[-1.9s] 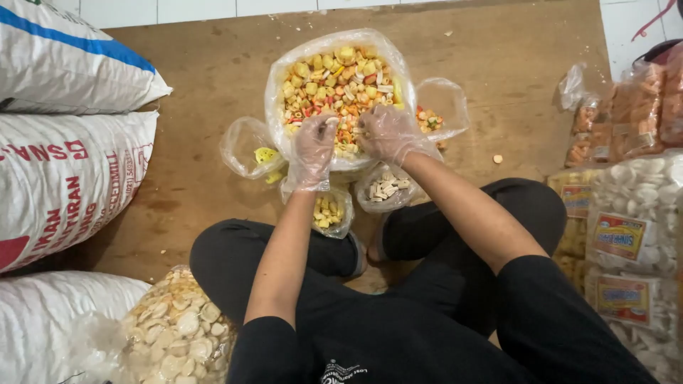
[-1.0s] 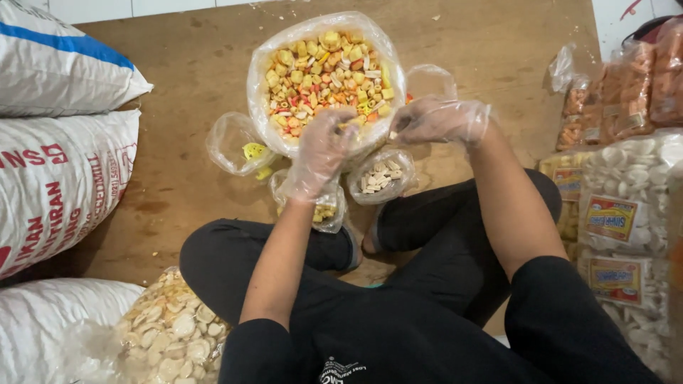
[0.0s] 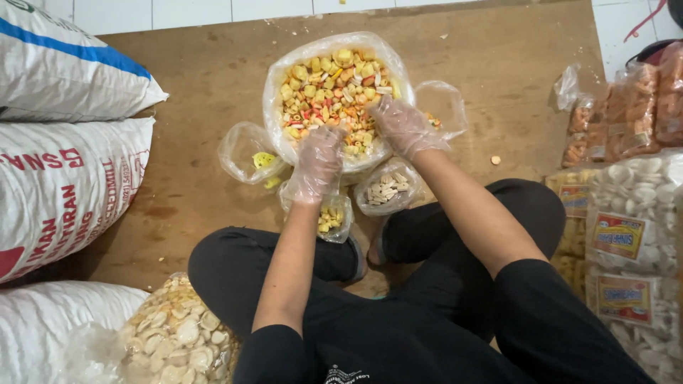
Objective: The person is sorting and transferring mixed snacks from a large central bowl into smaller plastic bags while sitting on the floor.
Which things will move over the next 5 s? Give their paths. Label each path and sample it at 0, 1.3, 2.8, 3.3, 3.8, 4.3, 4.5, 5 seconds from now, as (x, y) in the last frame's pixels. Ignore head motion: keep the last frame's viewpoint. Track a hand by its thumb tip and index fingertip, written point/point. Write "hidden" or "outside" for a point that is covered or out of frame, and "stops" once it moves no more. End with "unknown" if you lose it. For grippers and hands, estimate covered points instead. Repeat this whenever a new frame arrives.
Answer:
left hand: (343, 140)/(347, 134) (332, 133)/(339, 130) (329, 165)/(320, 167) (327, 144)/(328, 145) (322, 181)/(316, 173) (323, 140)/(321, 142) (320, 145)/(326, 142) (322, 141)/(329, 141)
right hand: (379, 118)/(372, 113) (358, 124)/(360, 106) (357, 150)/(354, 138) (350, 155)/(347, 143) (344, 150)/(344, 142) (340, 175)/(336, 168) (359, 139)/(357, 127) (359, 138)/(364, 138)

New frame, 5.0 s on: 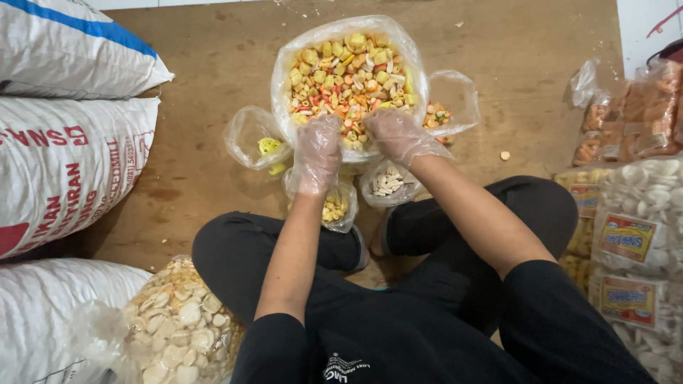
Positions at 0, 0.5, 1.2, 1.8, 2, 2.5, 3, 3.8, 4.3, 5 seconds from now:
left hand: (331, 133)/(338, 133) (329, 131)/(334, 132) (317, 162)/(314, 154) (323, 123)/(327, 127) (321, 126)/(325, 128) (330, 123)/(334, 113) (329, 154)/(334, 147) (331, 118)/(327, 99) (327, 118)/(331, 109) (347, 127)/(346, 120)
right hand: (368, 130)/(374, 131) (364, 132)/(364, 131) (342, 165)/(336, 156) (363, 135)/(359, 126) (374, 134)/(378, 125) (370, 127)/(369, 118) (368, 121)/(370, 111) (369, 128)/(366, 115) (368, 129)/(355, 121) (362, 138)/(359, 130)

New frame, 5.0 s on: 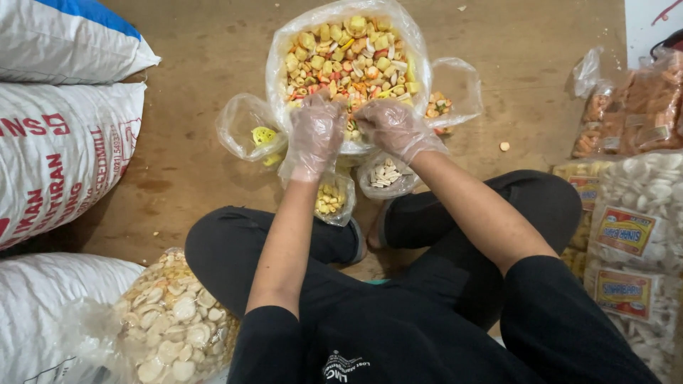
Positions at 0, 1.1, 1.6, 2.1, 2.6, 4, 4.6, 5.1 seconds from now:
yellow lattice cracker: hidden (386, 101) hidden hidden hidden hidden hidden (250, 100)
left hand: (344, 117)/(343, 110) (356, 107)/(357, 106) (462, 69)/(462, 69) (471, 77)/(478, 70) (345, 105)/(336, 98) (343, 113)/(334, 105) (330, 109)/(323, 100) (294, 109)/(288, 102)
right hand: (359, 128)/(356, 120) (401, 86)/(396, 74) (493, 74)/(487, 67) (487, 71)/(480, 66) (376, 112)/(377, 96) (387, 102)/(387, 93) (361, 78)/(353, 67) (220, 102)/(204, 99)

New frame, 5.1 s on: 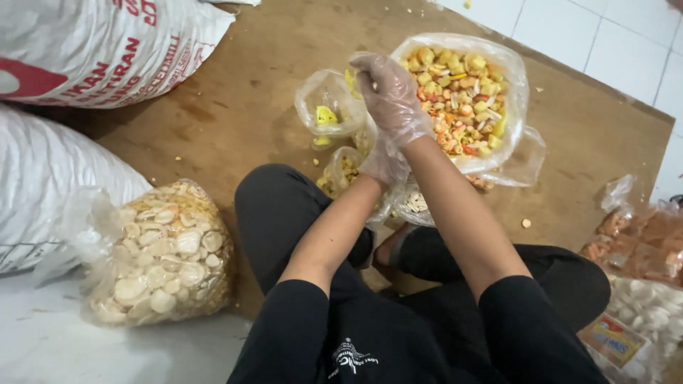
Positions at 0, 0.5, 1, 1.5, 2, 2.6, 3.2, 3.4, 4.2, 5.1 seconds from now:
yellow lattice cracker: (351, 82) (341, 117) stops
yellow curly cracker: hidden hidden hidden hidden hidden hidden hidden hidden (458, 143) (466, 124)
left hand: (398, 112)/(396, 104) (400, 113)/(396, 101) (434, 133)/(429, 119) (442, 139)/(440, 127) (433, 138)/(435, 130) (431, 129)/(438, 123) (424, 133)/(431, 122) (422, 135)/(430, 126) (445, 129)/(448, 122) (452, 130)/(448, 119)
right hand: (364, 75)/(356, 65) (366, 80)/(363, 64) (440, 144)/(439, 133) (395, 215)/(394, 213) (491, 162)/(493, 148) (498, 157)/(487, 158) (500, 155)/(492, 148) (495, 145)/(504, 140) (518, 133)/(519, 131) (512, 132)/(514, 130)

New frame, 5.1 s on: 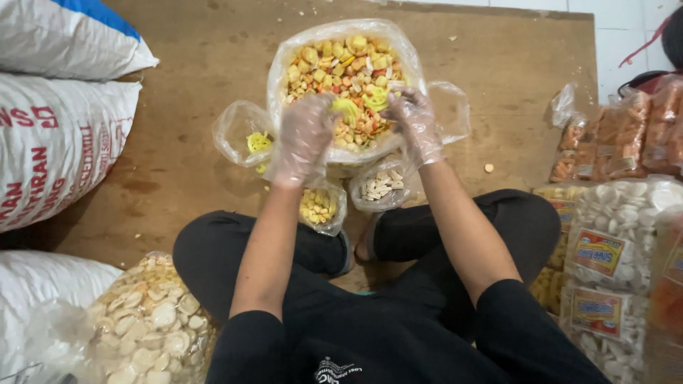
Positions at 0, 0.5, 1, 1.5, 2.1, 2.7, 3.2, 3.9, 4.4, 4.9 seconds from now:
yellow curly cracker: (345, 109) (248, 111) (242, 143) hidden hidden hidden hidden hidden hidden hidden
yellow curly cracker: (375, 100) (364, 104) (290, 135) (278, 136) (264, 137) stops
left hand: (340, 118)/(332, 110) (248, 102)/(237, 94) (206, 97)/(173, 83) (242, 91)/(227, 81) (345, 123)/(337, 117) (341, 120)/(335, 106) (340, 121)/(334, 116) (340, 92)/(327, 62) (338, 111)/(334, 87) (335, 128)/(334, 107)
right hand: (391, 97)/(395, 92) (378, 101)/(382, 96) (295, 131)/(295, 122) (311, 120)/(315, 109) (375, 115)/(372, 103) (346, 68)/(354, 30) (345, 118)/(347, 97) (371, 119)/(377, 94) (363, 126)/(366, 100) (376, 110)/(372, 88)

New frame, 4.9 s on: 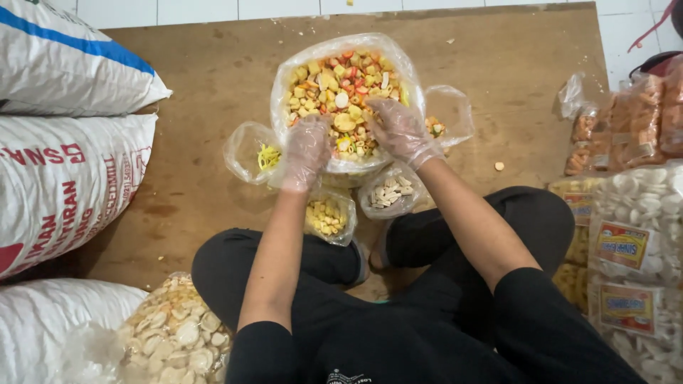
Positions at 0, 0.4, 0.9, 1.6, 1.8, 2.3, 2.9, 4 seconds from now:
flat oval golden cracker: (344, 123) (344, 123) (344, 123) (344, 123) (344, 123) (344, 123) hidden (372, 169)
left hand: (333, 140)/(330, 121) (330, 131)/(333, 119) (328, 122)/(317, 103) (332, 162)/(339, 151) (312, 178)/(323, 167) (307, 156)/(305, 158) (346, 129)/(342, 124) (337, 206)/(330, 196)
right hand: (371, 120)/(365, 99) (355, 123)/(354, 129) (360, 122)/(364, 98) (369, 112)/(370, 99) (358, 129)/(354, 119) (330, 204)/(325, 191) (383, 127)/(387, 116) (379, 167)/(369, 161)

